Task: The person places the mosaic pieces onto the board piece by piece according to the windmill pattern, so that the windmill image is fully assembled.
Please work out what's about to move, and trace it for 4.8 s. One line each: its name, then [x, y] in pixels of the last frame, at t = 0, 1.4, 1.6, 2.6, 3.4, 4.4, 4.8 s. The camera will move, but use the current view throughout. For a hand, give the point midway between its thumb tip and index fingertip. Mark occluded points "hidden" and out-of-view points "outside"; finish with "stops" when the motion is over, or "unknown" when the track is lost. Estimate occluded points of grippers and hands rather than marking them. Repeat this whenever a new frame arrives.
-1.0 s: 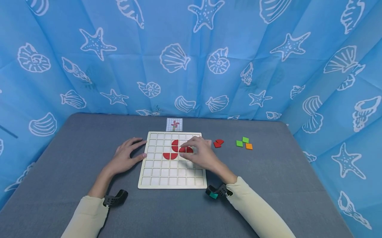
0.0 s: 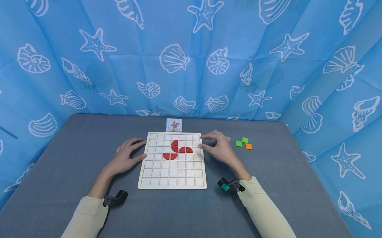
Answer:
red quarter-circle tile: hidden [217, 145] [217, 144] [211, 142] [196, 150] [183, 156] [182, 156]
right hand: [204, 142] [220, 145] [219, 145] [213, 143] [197, 151] [184, 158] [183, 158]

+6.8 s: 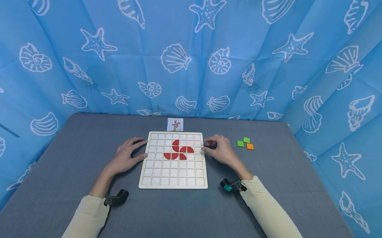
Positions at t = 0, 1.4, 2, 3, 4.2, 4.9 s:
red quarter-circle tile: hidden [219, 140] [219, 141] [219, 144] [213, 143] [200, 148]
right hand: [206, 146] [222, 141] [221, 141] [221, 144] [216, 145] [202, 151]

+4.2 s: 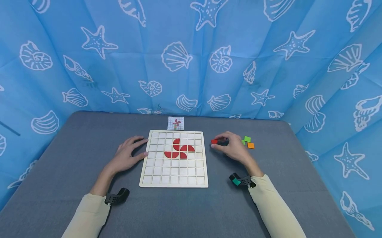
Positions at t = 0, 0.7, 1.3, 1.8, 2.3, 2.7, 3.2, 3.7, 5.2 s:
red quarter-circle tile: [214, 141] [201, 147] [189, 157] [184, 162] stops
right hand: [217, 143] [203, 149] [191, 160] [186, 165] [186, 164] [186, 164] [192, 160] [203, 154] [244, 143]

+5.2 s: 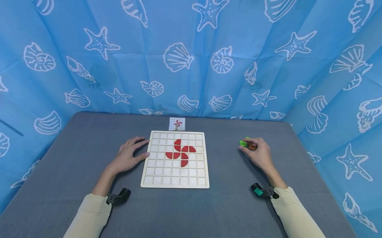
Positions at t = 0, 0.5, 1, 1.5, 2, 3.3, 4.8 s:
green square tile: [243, 143] [243, 143] [243, 144] [242, 143] [240, 141] [214, 147] [187, 158]
right hand: [246, 144] [246, 143] [246, 144] [246, 144] [243, 142] [216, 149] [188, 160]

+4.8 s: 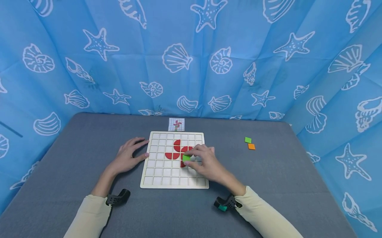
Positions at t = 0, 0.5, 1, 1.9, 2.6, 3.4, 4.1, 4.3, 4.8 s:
green square tile: [187, 158] [181, 162] [177, 163] stops
right hand: [188, 160] [182, 164] [179, 165] [177, 165] [177, 165] [181, 162] [192, 158] [195, 157] [208, 154]

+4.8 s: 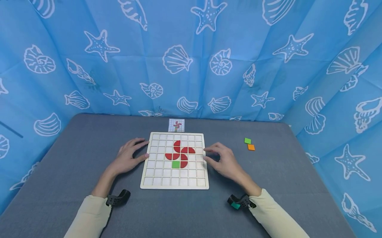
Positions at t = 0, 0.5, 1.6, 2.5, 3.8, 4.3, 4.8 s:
right hand: [208, 155] [223, 152] [253, 144] [256, 147] stops

